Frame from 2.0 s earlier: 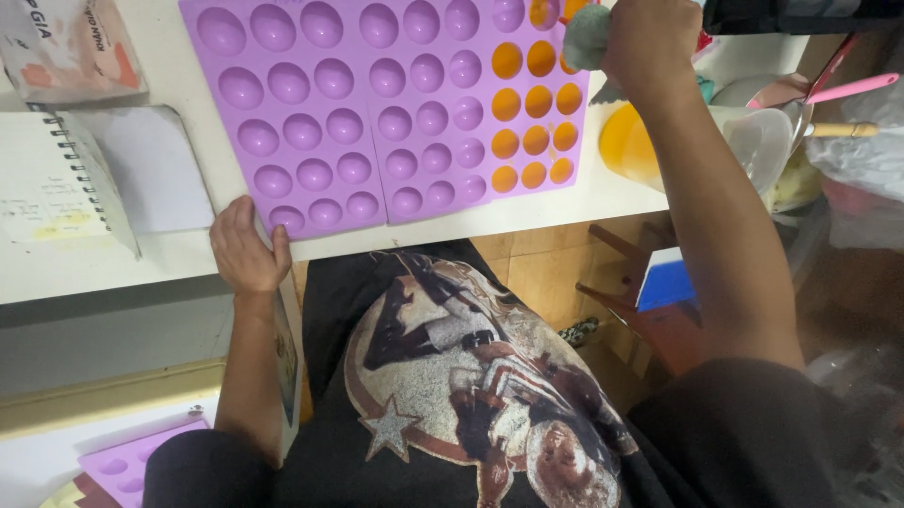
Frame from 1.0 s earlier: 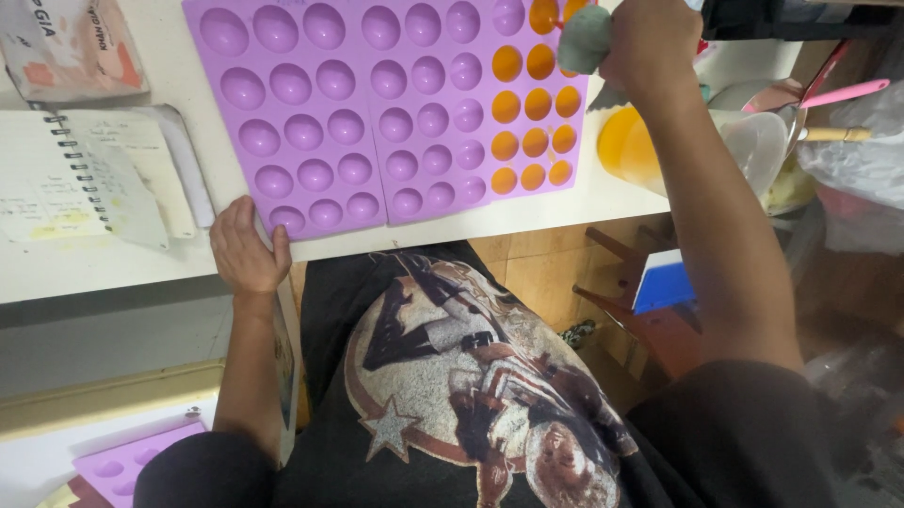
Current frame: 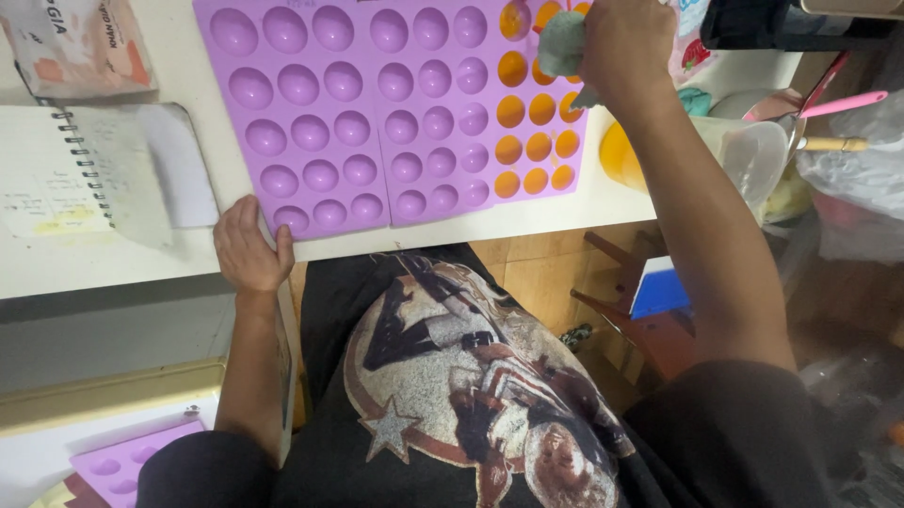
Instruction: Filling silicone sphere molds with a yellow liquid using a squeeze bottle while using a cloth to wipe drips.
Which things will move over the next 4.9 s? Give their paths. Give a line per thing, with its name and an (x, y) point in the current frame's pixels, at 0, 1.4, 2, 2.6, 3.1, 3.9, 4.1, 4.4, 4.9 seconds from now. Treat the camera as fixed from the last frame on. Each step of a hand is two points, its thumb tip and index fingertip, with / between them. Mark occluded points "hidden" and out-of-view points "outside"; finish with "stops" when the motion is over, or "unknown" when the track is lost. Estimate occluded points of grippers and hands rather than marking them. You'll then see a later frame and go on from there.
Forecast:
translucent squeeze bottle: (568, 45) (576, 67) (582, 99) (591, 105) (608, 112) (605, 161) (604, 171) (606, 195) (607, 201)
orange nozzle cap: (538, 28) (549, 37) (555, 76) (568, 78) (593, 83) (588, 137) (586, 147) (588, 175) (588, 181)
light green and pink cloth: (564, 47) (573, 68) (582, 99) (590, 104) (608, 110) (607, 161) (607, 170) (608, 196) (610, 201)
right hand: (588, 58)/(606, 31) (573, 95)/(592, 71) (586, 121)/(606, 104) (598, 128)/(616, 116) (612, 133)/(631, 127) (614, 182)/(628, 174) (616, 191)/(631, 185) (619, 216)/(634, 208) (620, 223)/(633, 213)

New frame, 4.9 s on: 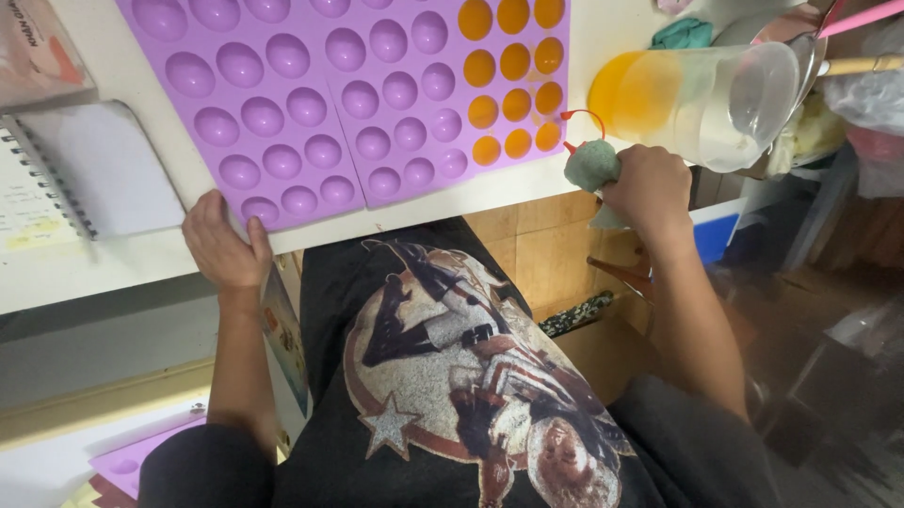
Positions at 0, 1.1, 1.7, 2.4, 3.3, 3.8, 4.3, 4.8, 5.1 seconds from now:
translucent squeeze bottle: (595, 167) (554, 175) (534, 183) (507, 161) (399, 234) (513, 260) (520, 247) (534, 232) (534, 232)
orange nozzle cap: (573, 147) (529, 157) (506, 166) (565, 107) (363, 186) (594, 249) (614, 254) (610, 247) (638, 248)
light green and pink cloth: (592, 168) (551, 176) (529, 187) (583, 174) outside stops
left hand: (252, 214)/(216, 191) (251, 212)/(215, 190) (252, 215)/(217, 192) (500, 196)/(489, 132) (422, 236)/(380, 191) (521, 276)/(509, 217) (544, 301)/(537, 230) (561, 281)/(544, 191) (555, 286)/(561, 208)
right hand: (610, 190)/(624, 178) (566, 195)/(580, 182) (559, 200)/(561, 190) (548, 183)/(534, 152) (557, 37)/(521, 22) (537, 260)/(546, 213) (555, 264)/(570, 172) (551, 240)/(618, 143) (563, 246)/(636, 153)

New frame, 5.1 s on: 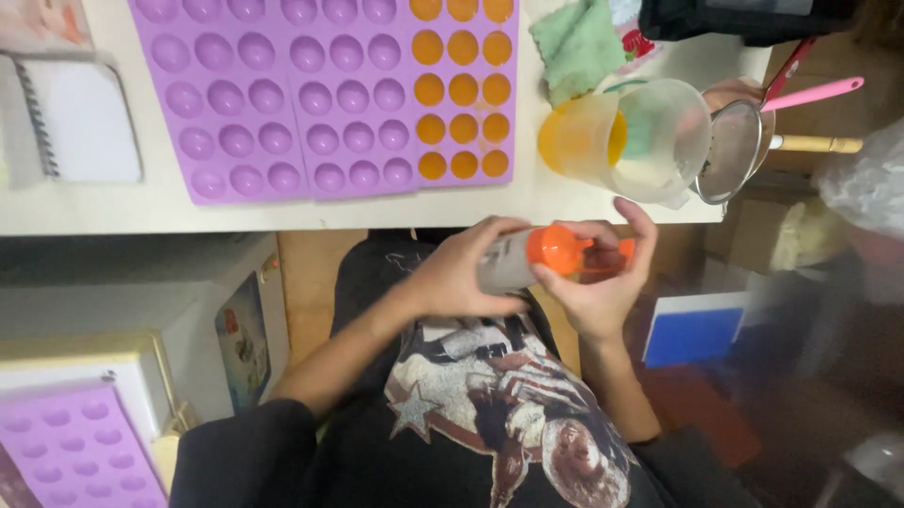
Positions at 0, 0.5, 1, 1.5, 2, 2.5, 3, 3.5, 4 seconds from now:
translucent squeeze bottle: (506, 264) (514, 275) (523, 265) (488, 306) (416, 236) (455, 188) (541, 139) (542, 127) (542, 127)
orange nozzle cap: (555, 250) (555, 264) (579, 256) (604, 308) (522, 201) (503, 177) stops
clear plastic pitcher: (631, 138) (631, 138) (631, 138) (631, 138) (631, 138) (631, 138) (726, 198) (681, 148) (649, 149)
left hand: (520, 318)/(534, 247) (519, 323)/(532, 254) (525, 322)/(539, 236) (461, 320)/(523, 297) (423, 259)/(411, 203) (463, 209)/(446, 159) (538, 163)/(541, 110) (500, 165)/(493, 117) (463, 167)/(463, 157)
right hand: (528, 278)/(602, 203) (533, 283)/(608, 222) (553, 270)/(623, 204) (586, 337)/(625, 246) (502, 213)/(532, 188) (637, 227)/(629, 198) (710, 275)/(704, 269) (707, 233)/(713, 242) (731, 222)/(732, 229)

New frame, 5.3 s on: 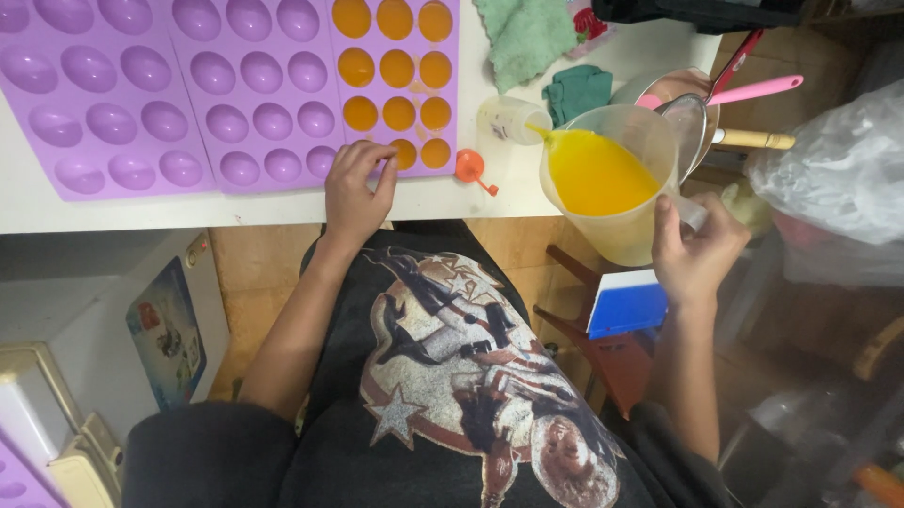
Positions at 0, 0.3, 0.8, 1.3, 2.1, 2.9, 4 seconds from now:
orange nozzle cap: (469, 165) (469, 165) (469, 165) (469, 165) (469, 165) (478, 173) (515, 123)
clear plastic pitcher: (612, 181) (610, 181) (613, 182) (612, 184) (614, 184) (597, 183) (652, 178)
left hand: (393, 161)/(392, 154) (393, 161)/(392, 154) (392, 162)/(391, 154) (388, 162)/(387, 155) (387, 162)/(387, 154) (461, 192)/(473, 174) (514, 156)/(503, 96)
right hand: (665, 195)/(673, 210) (664, 195)/(675, 209) (668, 196)/(678, 208) (667, 195)/(678, 205) (664, 196)/(682, 201) (648, 220)/(640, 231) (515, 275)/(534, 252)

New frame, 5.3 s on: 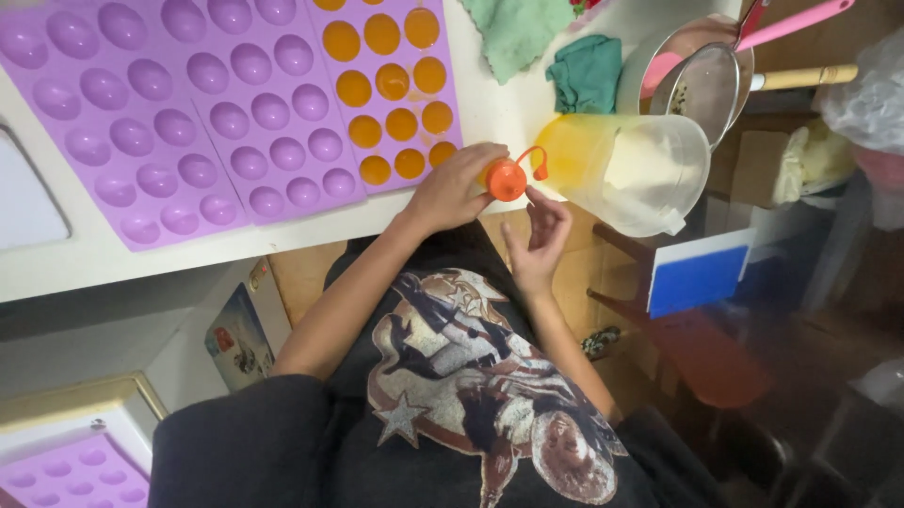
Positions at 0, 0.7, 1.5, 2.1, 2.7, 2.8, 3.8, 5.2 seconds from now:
translucent squeeze bottle: (497, 178) (503, 183) (508, 183) (508, 181) (507, 179) (510, 181) (507, 183) (529, 147)
orange nozzle cap: (506, 179) (512, 186) (516, 184) (516, 184) (516, 181) (519, 184) (513, 185) (570, 153)
light green and pink cloth: (516, 28) (516, 28) (516, 28) (516, 28) (516, 28) (516, 28) (516, 28) (635, 42)
left hand: (495, 195)/(504, 154) (497, 201)/(517, 157) (508, 193)/(519, 152) (508, 198)/(512, 161) (506, 201)/(518, 156) (510, 198)/(508, 158) (498, 204)/(512, 158) (639, 0)/outside
right hand: (505, 221)/(546, 188) (495, 206)/(529, 169) (497, 198)/(538, 166) (498, 197)/(540, 162) (497, 200)/(540, 164) (498, 198)/(542, 164) (492, 203)/(532, 169) (619, 251)/(637, 236)

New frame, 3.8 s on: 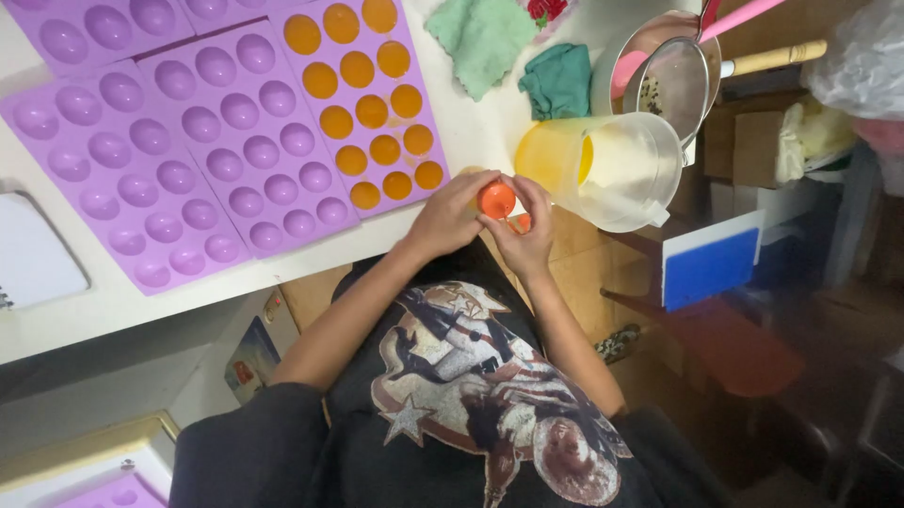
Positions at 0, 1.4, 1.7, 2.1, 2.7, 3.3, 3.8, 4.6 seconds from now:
translucent squeeze bottle: (490, 198) (505, 161) (505, 161) (505, 161) (505, 161) (505, 161) (530, 156) (527, 192)
orange nozzle cap: (496, 199) (536, 166) (536, 166) (536, 166) (536, 166) (536, 166) (562, 161) (561, 194)
light green and pink cloth: (480, 40) (584, 58) (508, 221) (425, 288) (475, 208) (509, 226) (531, 204) (526, 216)
left hand: (486, 217)/(494, 172) (581, 21)/outside (488, 176)/(526, 172) (422, 269)/(416, 268) (475, 219)/(460, 195) (508, 236)/(496, 211) (526, 204)/(507, 163) (533, 219)/(521, 175)
right hand: (480, 216)/(515, 181) (602, 254)/(618, 238) (531, 263)/(542, 204) (484, 217)/(500, 197) (502, 251)/(530, 214) (556, 251)/(556, 235) (586, 243)/(588, 238) (596, 221)/(591, 218)

